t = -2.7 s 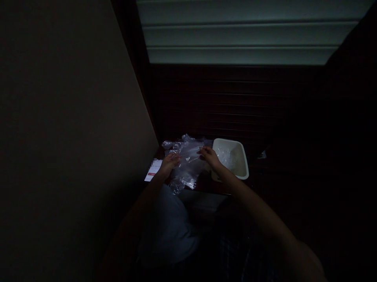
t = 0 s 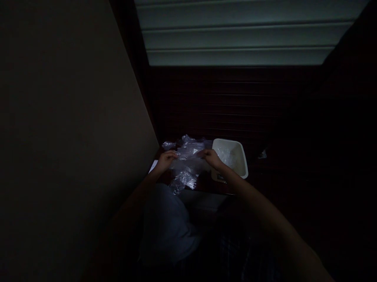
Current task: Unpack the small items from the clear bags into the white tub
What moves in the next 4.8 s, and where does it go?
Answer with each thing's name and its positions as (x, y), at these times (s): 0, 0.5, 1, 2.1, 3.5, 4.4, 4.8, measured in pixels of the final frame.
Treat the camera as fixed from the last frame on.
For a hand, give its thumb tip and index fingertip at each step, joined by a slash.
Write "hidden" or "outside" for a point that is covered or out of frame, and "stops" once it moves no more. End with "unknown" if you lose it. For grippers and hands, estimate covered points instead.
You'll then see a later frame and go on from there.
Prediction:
left hand: (176, 158)/(177, 159) (176, 158)/(180, 157) (178, 155)/(175, 148) (177, 155)/(176, 153) (180, 164)/(179, 155) (182, 156)/(181, 155) (184, 157)/(183, 156)
right hand: (202, 156)/(198, 156) (203, 152)/(198, 153) (198, 153)/(198, 147) (196, 157)/(196, 155) (199, 156)/(197, 149) (194, 154)/(200, 144) (189, 160)/(188, 158)

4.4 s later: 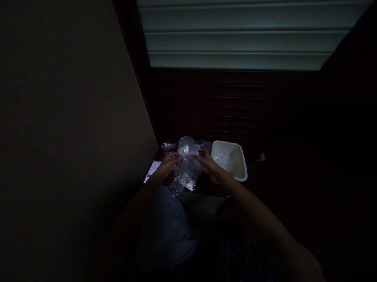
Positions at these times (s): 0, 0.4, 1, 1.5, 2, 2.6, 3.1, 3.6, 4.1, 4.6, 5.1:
clear plastic bag: (188, 158) (185, 162) (186, 165) (187, 162) (188, 163) (188, 166) (187, 168) (185, 168) (186, 169) (186, 169) (188, 166)
right hand: (193, 156)/(200, 146) (188, 162)/(188, 160) (191, 161)/(190, 159) (195, 159)/(191, 155) (188, 166)/(188, 156) (195, 164)/(190, 163) (185, 172)/(188, 165) (188, 171)/(185, 169) (186, 174)/(189, 170) (189, 170)/(191, 169) (192, 166)/(190, 167)

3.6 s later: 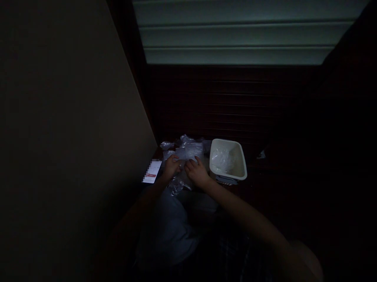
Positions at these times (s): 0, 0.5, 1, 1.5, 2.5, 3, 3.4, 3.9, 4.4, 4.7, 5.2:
clear plastic bag: (183, 168) (184, 168) (184, 168) (187, 165) (209, 153) (222, 155) stops
left hand: (182, 160)/(180, 158) (182, 161)/(182, 160) (182, 160)/(181, 160) (184, 162)/(183, 160) (185, 160)/(184, 160) (184, 162)/(184, 162) (186, 164)/(187, 164) (185, 164)/(186, 164) (183, 164)/(185, 164) (182, 164)/(184, 163) (180, 163)/(182, 163)
right hand: (187, 171)/(183, 168) (184, 173)/(187, 169) (188, 169)/(189, 168) (190, 165)/(189, 166) (213, 147)/(212, 147) (223, 151)/(222, 149) (215, 169)/(215, 160) (215, 166)/(215, 157) (214, 153)/(216, 151) (197, 152)/(197, 151) (192, 165)/(190, 164)

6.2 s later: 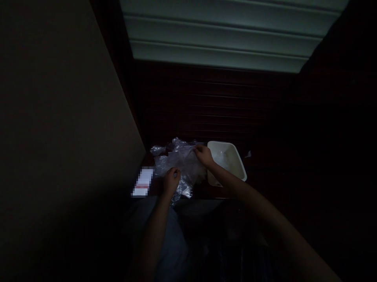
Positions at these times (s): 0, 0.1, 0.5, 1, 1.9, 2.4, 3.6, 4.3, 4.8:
left hand: (178, 171)/(180, 171) (178, 169)/(180, 169) (184, 158)/(181, 152) (174, 151)/(177, 155) (172, 156)/(175, 158) (182, 163)/(179, 161) (175, 176)/(174, 169) (179, 159)/(180, 161) (170, 157)/(173, 157)
right hand: (194, 149)/(192, 150) (195, 147)/(193, 149) (189, 147)/(189, 151) (189, 158)/(189, 152) (194, 152)/(193, 154) (193, 153)/(192, 154) (201, 148)/(199, 148) (196, 148)/(195, 147) (192, 162)/(191, 160)

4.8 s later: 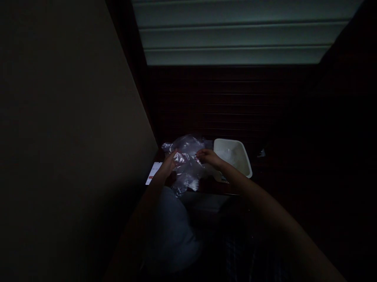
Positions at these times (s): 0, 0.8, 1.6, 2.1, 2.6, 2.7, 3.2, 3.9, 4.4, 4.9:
clear plastic bag: (188, 155) (190, 155) (192, 168) (192, 169) (192, 166) (192, 165) (194, 163) (191, 162) (191, 164) (192, 170)
left hand: (178, 151)/(181, 152) (181, 160)/(180, 158) (181, 160)/(182, 160) (180, 160)/(182, 159) (181, 161)/(180, 153) (180, 159)/(179, 152) (183, 164)/(185, 159) (179, 156)/(180, 153) (182, 161)/(181, 156) (180, 164)/(180, 162)
right hand: (197, 157)/(197, 155) (199, 161)/(197, 158) (202, 157)/(201, 157) (205, 158)/(200, 157) (203, 157)/(201, 153) (203, 155)/(202, 152) (206, 153)/(205, 146) (202, 158)/(203, 156) (203, 161)/(203, 159) (204, 158)/(204, 159)

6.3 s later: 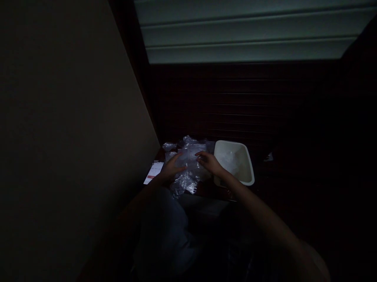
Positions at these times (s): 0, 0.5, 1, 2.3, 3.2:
clear plastic bag: (190, 161) (193, 159) (191, 159) (190, 166) (190, 170)
left hand: (186, 168)/(183, 154) (190, 165)/(187, 165) (189, 163)/(186, 163) (183, 162)/(186, 165) (188, 169)/(187, 166)
right hand: (199, 161)/(195, 156) (197, 158)/(198, 146) (192, 166)/(196, 159) (197, 166)/(193, 166) (194, 163)/(195, 163)

